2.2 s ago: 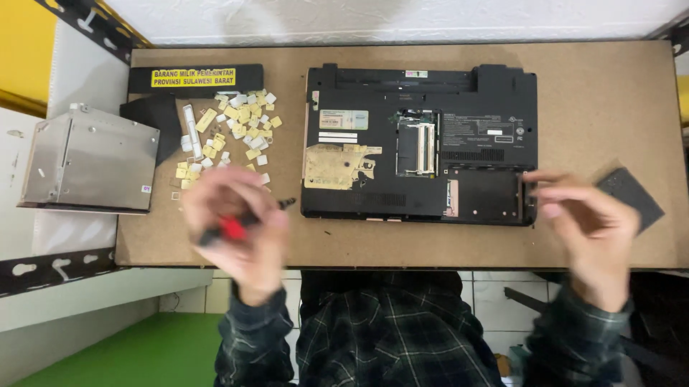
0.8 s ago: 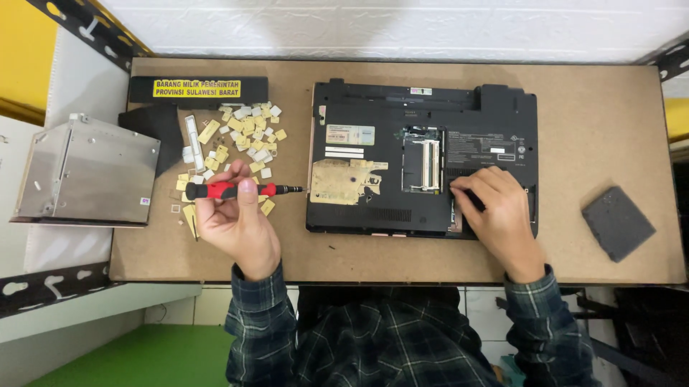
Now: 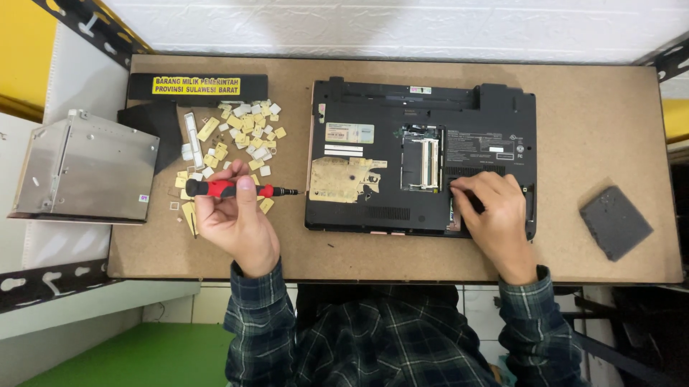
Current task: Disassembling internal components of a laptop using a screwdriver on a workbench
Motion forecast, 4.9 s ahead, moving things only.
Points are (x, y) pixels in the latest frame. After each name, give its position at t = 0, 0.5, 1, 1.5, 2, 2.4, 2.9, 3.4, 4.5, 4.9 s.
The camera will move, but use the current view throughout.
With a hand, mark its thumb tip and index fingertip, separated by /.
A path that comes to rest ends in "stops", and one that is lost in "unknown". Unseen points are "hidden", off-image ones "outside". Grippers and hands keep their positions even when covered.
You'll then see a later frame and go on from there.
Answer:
right hand: (454, 188)/(452, 187) (455, 188)/(450, 183) (453, 182)/(449, 182) (451, 191)/(441, 183) (453, 185)/(446, 184) (461, 189)/(454, 183) (454, 188)/(452, 186) (450, 190)/(450, 190) (451, 193)/(452, 189) (468, 203)/(467, 196)

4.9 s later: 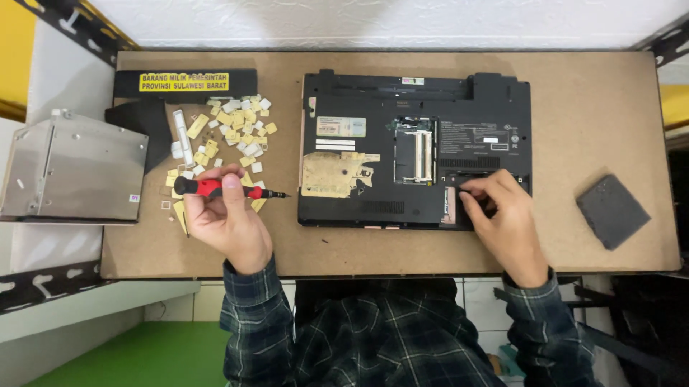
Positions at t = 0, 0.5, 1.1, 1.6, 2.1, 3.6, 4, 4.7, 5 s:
red and black screwdriver: (228, 190) (228, 191) (228, 192) (254, 187) (425, 175) (421, 173) (416, 207) (427, 224) (430, 224)
left hand: (231, 174)/(219, 172) (230, 175)/(218, 173) (229, 175)/(217, 173) (263, 183)/(246, 170) (444, 181)/(428, 161) (437, 178)/(423, 158) (442, 216)/(420, 194) (449, 234)/(422, 208) (460, 232)/(433, 209)
right hand: (462, 196)/(461, 189) (449, 197)/(442, 184) (445, 184)/(446, 181) (450, 186)/(451, 181) (451, 190)/(453, 183) (452, 186)/(453, 182) (469, 197)/(469, 200) (476, 208)/(476, 212) (472, 205)/(473, 210)

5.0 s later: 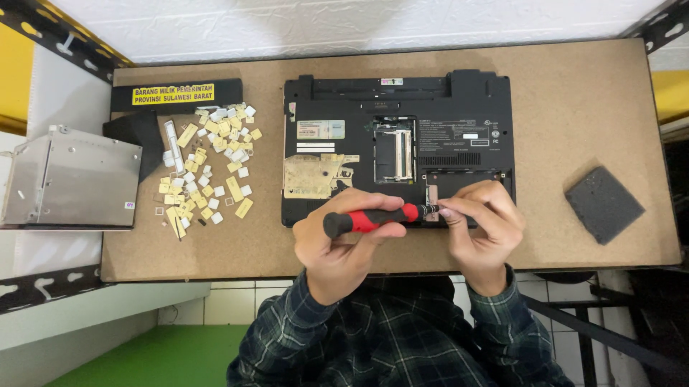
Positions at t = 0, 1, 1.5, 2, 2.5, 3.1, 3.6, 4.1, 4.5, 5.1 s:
red and black screwdriver: (380, 217) (410, 145) (410, 144) (411, 145) (412, 147) (439, 163) (437, 153) (443, 152) (438, 155) (445, 151)
left hand: (409, 224)/(382, 203) (429, 152)/(414, 134) (429, 151)/(414, 133) (431, 153)/(416, 134) (432, 154)/(417, 136) (445, 172)/(447, 145) (460, 181)/(447, 142) (466, 176)/(459, 140) (439, 170)/(444, 142) (447, 172)/(455, 138)
right hand: (439, 199)/(440, 204) (478, 173)/(485, 157) (479, 173)/(485, 158) (478, 172)/(484, 159) (478, 172)/(484, 158) (444, 183)/(441, 150) (414, 179)/(417, 161) (423, 175)/(422, 169) (432, 165)/(422, 159) (434, 165)/(428, 159)

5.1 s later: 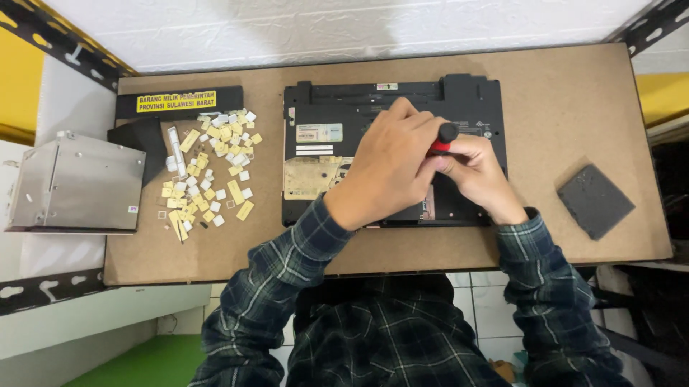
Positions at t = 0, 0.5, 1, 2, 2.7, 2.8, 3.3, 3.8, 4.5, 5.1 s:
left hand: (440, 167)/(447, 134) (452, 165)/(445, 143) (466, 174)/(464, 121) (456, 158)/(454, 125) (459, 156)/(458, 129) (451, 153)/(457, 124) (443, 152)/(457, 121) (444, 150)/(458, 135) (447, 157)/(466, 117) (457, 157)/(451, 148)
right hand: (428, 162)/(422, 156) (426, 165)/(419, 158) (427, 160)/(427, 161) (421, 170)/(422, 152) (419, 174)/(423, 156) (424, 176)/(418, 159) (418, 162)/(414, 150) (425, 164)/(415, 150) (432, 156)/(423, 156) (432, 156)/(427, 165)

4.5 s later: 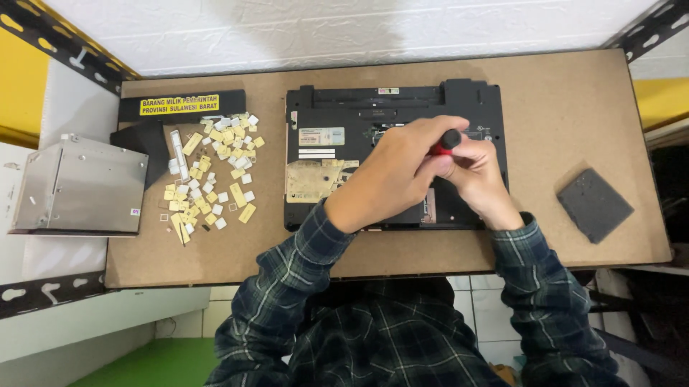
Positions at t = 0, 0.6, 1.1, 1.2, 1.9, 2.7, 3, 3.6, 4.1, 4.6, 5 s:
red and black screwdriver: (440, 152) (451, 148) (443, 153) (443, 152) (442, 156) (222, 180) (214, 213) (182, 232) (279, 256) (263, 244) (212, 213)
left hand: (451, 163)/(470, 123) (461, 163)/(455, 154) (453, 159)/(468, 138) (453, 162)/(468, 135) (455, 170)/(457, 142) (234, 173)/(236, 167) (224, 206)/(218, 208) (202, 224)/(188, 236) (290, 252)/(292, 245) (282, 246)/(291, 241) (228, 209)/(221, 195)
right hand: (436, 161)/(426, 161) (436, 161)/(430, 170) (434, 162)/(425, 165) (431, 165)/(427, 174) (428, 171)/(428, 156) (428, 192)/(425, 176) (426, 192)/(418, 182) (415, 207)/(424, 172) (420, 200)/(424, 177) (423, 196)/(424, 177) (425, 196)/(423, 177)

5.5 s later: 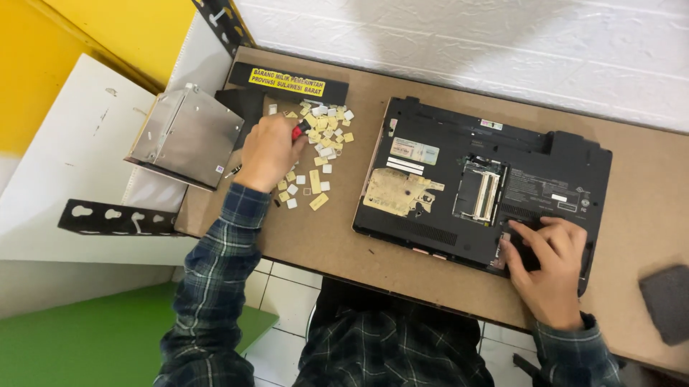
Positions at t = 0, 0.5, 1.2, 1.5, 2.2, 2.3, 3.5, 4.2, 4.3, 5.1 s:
red and black screwdriver: (271, 148) (285, 143) (415, 265) (413, 267) (374, 279) (371, 274) (260, 128) (266, 118) (308, 172) (427, 272)
left hand: (305, 140)/(290, 142) (309, 137)/(308, 139) (438, 256)/(465, 256) (443, 257)/(463, 259) (388, 267)/(418, 260) (392, 265)/(413, 256) (290, 131)/(285, 130) (294, 119)/(292, 124) (356, 172)/(347, 148) (473, 263)/(483, 237)
right hand: (506, 240)/(513, 223) (531, 264)/(533, 259) (465, 264)/(456, 259) (465, 261)/(458, 262) (414, 263)/(400, 266) (409, 260)/(395, 264) (429, 260)/(415, 257) (430, 257)/(415, 254) (427, 249)/(415, 246) (476, 255)/(469, 256)

